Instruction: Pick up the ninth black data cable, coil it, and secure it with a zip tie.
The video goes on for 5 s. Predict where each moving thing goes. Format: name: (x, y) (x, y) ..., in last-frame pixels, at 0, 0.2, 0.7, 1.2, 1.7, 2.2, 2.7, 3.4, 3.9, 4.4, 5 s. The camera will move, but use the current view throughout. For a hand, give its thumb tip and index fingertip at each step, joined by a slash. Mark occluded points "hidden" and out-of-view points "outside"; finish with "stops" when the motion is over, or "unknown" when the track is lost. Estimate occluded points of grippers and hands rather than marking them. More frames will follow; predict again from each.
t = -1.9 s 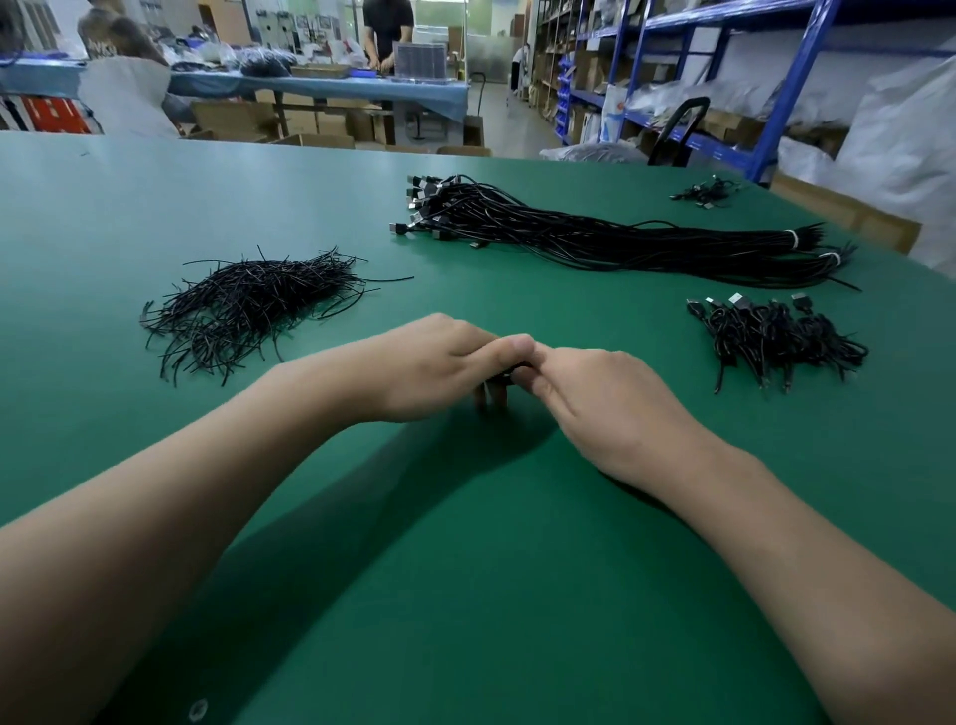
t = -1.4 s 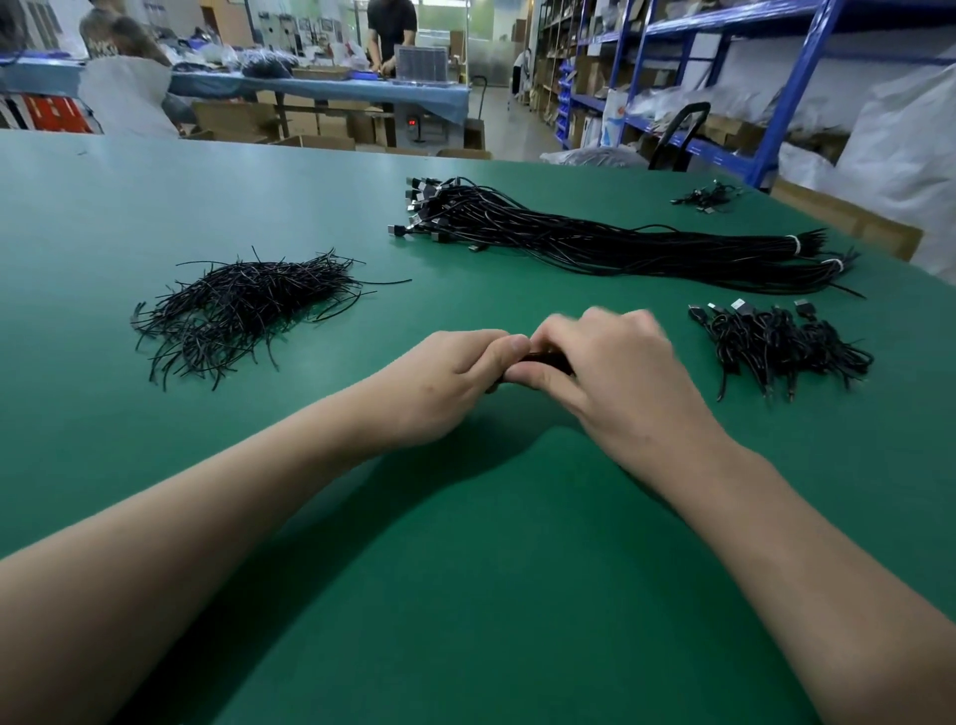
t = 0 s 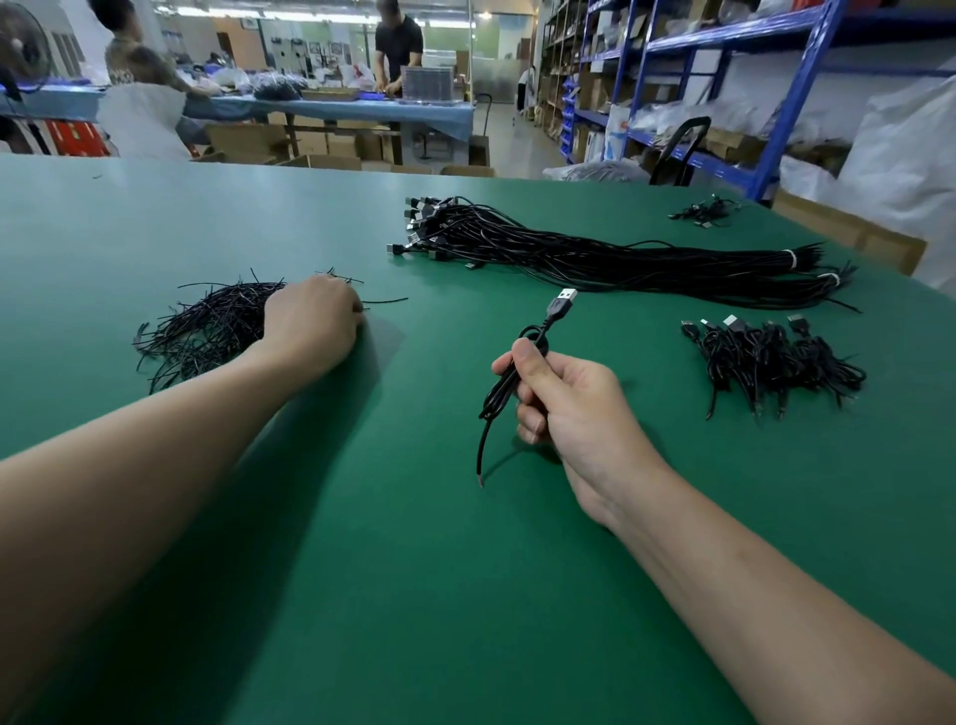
black USB data cable: (514, 374) (510, 374) (501, 379) (505, 377) (496, 382) (496, 379) (494, 383) (482, 391) (474, 385) (471, 400) (471, 391)
thin black twist tie: hidden hidden hidden (406, 254) (485, 358) (474, 369) (484, 375) (489, 375) (467, 358) (474, 387) (491, 408)
left hand: (354, 311)/(355, 313) (354, 304)/(344, 299) (357, 300)/(355, 298) (402, 256)/(403, 259) (469, 357)/(469, 355) (463, 363)/(457, 355) (484, 383)/(482, 369) (473, 378)/(451, 371) (474, 363)/(474, 384) (476, 405)/(477, 376) (480, 397)/(476, 358)
right hand: (515, 345)/(496, 377) (512, 346)/(493, 379) (500, 348)/(481, 383) (502, 341)/(484, 377) (497, 349)/(475, 386) (498, 352)/(476, 377) (496, 357)/(482, 387) (479, 366)/(472, 397) (473, 366)/(460, 394) (469, 377)/(444, 393) (483, 356)/(469, 369)

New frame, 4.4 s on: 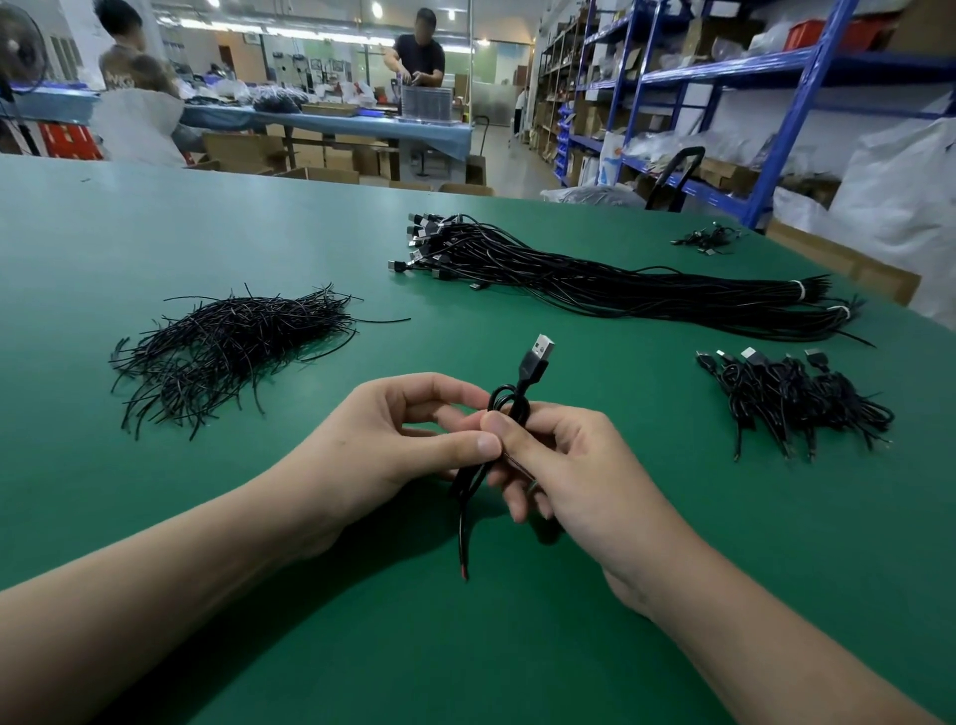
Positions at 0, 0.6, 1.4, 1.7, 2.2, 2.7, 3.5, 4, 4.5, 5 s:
black USB data cable: (490, 441) (490, 430) (477, 410) (481, 418) (485, 424) (477, 420) (462, 396) (475, 414) (486, 412) (500, 413)
thin black twist tie: (494, 426) (513, 450) (504, 422) (499, 430) (502, 436) (491, 430) (481, 407) (500, 419) (509, 420) (516, 403)
left hand: (498, 448)/(497, 413) (502, 438)/(496, 392) (478, 416)/(482, 378) (483, 429)/(494, 388) (489, 448)/(505, 391) (475, 432)/(494, 393) (463, 396)/(473, 370) (488, 410)/(494, 380) (489, 417)/(508, 381) (509, 400)/(494, 353)
right hand: (488, 414)/(459, 431) (506, 392)/(487, 404) (524, 405)/(510, 428) (503, 422)/(503, 454) (502, 432)/(515, 460) (500, 429)/(535, 457) (539, 398)/(525, 407) (505, 414)/(510, 435) (506, 407)/(496, 454) (527, 376)/(536, 442)

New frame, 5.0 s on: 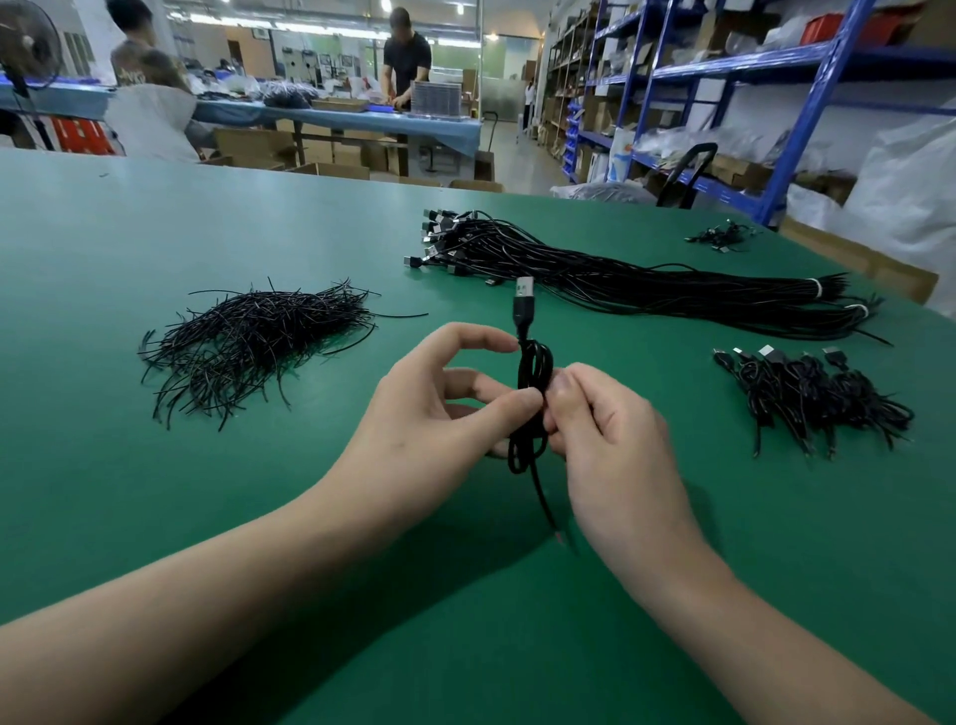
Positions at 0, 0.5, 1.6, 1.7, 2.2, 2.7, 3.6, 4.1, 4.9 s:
black USB data cable: (529, 407) (545, 417) (540, 406) (528, 416) (528, 404) (549, 407) (533, 396) (519, 413) (504, 416)
thin black twist tie: (544, 398) (551, 404) (545, 405) (534, 409) (537, 396) (549, 396) (535, 396) (533, 403) (523, 411)
left hand: (538, 394)/(523, 347) (528, 431)/(549, 373) (513, 438)/(542, 371) (520, 432)/(543, 380) (533, 394)/(519, 432) (522, 429)/(518, 367) (510, 384)/(525, 409) (527, 407)/(517, 423) (521, 381)/(504, 422)
right hand: (555, 370)/(563, 435) (563, 381)/(569, 437) (553, 385)/(568, 441) (540, 391)/(545, 452) (548, 373)/(566, 441) (565, 374)/(586, 435) (549, 372)/(586, 438) (536, 385)/(547, 451) (562, 352)/(527, 438)

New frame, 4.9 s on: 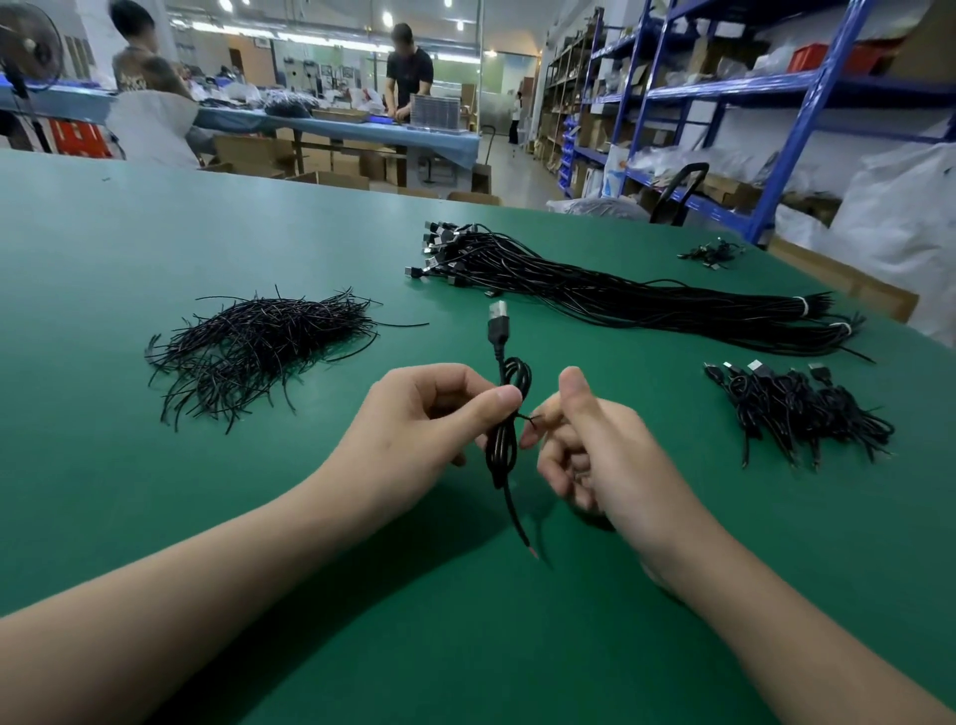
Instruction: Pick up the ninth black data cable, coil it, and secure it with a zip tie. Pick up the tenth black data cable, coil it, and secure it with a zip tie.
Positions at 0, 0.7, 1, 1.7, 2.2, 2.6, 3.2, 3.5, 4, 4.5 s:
black USB data cable: (506, 422) (515, 418) (514, 426) (613, 384) (748, 409) hidden hidden hidden hidden hidden
black USB data cable: hidden hidden hidden hidden hidden hidden hidden (527, 280) (542, 224) (430, 249)
thin black twist tie: (524, 417) (529, 411) (523, 415) (624, 371) hidden hidden hidden hidden hidden hidden
left hand: (523, 389)/(506, 428) (523, 389)/(513, 421) (524, 386)/(517, 436) (496, 375)/(522, 409) (493, 389)/(513, 433) (502, 401)/(518, 422) (524, 303)/(530, 265) (530, 278)/(529, 274) (554, 214)/(539, 216) (437, 233)/(447, 264)
right hand: (563, 361)/(527, 443) (531, 402)/(529, 433) (528, 407)/(544, 442) (599, 381)/(621, 405) (739, 397)/(764, 407) (594, 363)/(624, 344) (563, 347)/(586, 320) (559, 348)/(586, 321) (562, 349)/(591, 322) (563, 348)/(597, 324)

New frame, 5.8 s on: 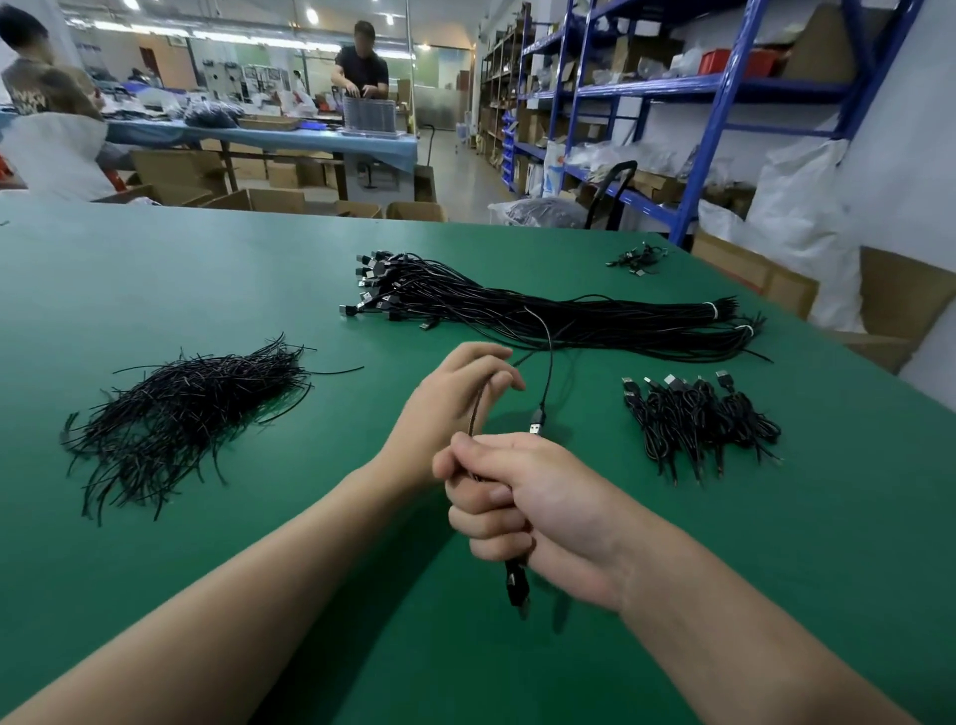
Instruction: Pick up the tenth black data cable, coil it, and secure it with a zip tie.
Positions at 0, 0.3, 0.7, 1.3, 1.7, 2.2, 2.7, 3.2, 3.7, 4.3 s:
black USB data cable: (476, 426) (463, 416) (441, 430) (483, 448) (472, 456) (439, 470) (501, 421) (454, 485) (481, 418) (453, 483)
left hand: (503, 373)/(515, 387) (443, 333)/(441, 363) (420, 396)/(438, 373) (468, 476)/(485, 470) (453, 457)/(423, 471) (406, 404)/(425, 435) (451, 462)/(442, 471) (414, 415)/(426, 437) (460, 481)/(462, 492) (441, 479)/(435, 438)
right hand: (453, 439)/(443, 472) (473, 455)/(457, 491) (460, 474)/(433, 504) (506, 344)/(485, 364) (467, 408)/(454, 447) (415, 417)/(400, 468) (493, 362)/(458, 389) (424, 443)/(422, 507) (456, 371)/(434, 411) (428, 496)/(470, 535)

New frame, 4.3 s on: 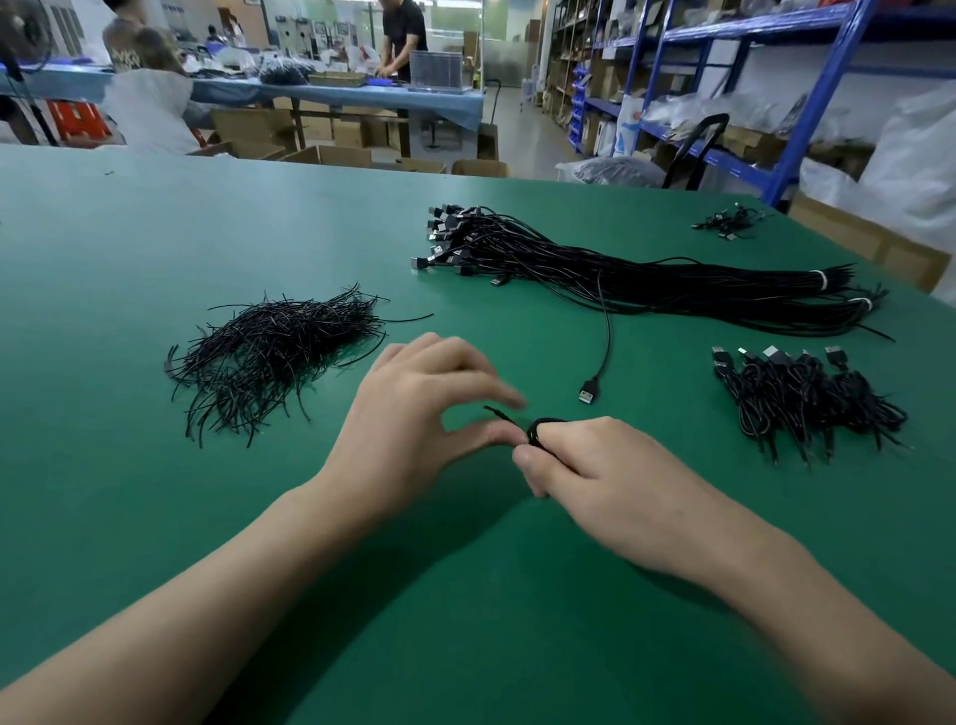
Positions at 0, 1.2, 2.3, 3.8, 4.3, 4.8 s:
black USB data cable: (542, 433) (536, 478) (532, 433) (535, 403) (553, 415) (562, 422)
left hand: (532, 428)/(524, 387) (538, 412)/(551, 428) (515, 393)/(520, 399) (517, 401)/(493, 444) (550, 402)/(550, 454) (521, 369)/(533, 429)
right hand: (516, 445)/(557, 488) (540, 409)/(539, 451) (537, 408)/(545, 475) (565, 391)/(585, 354) (559, 399)/(526, 407) (562, 399)/(532, 423)

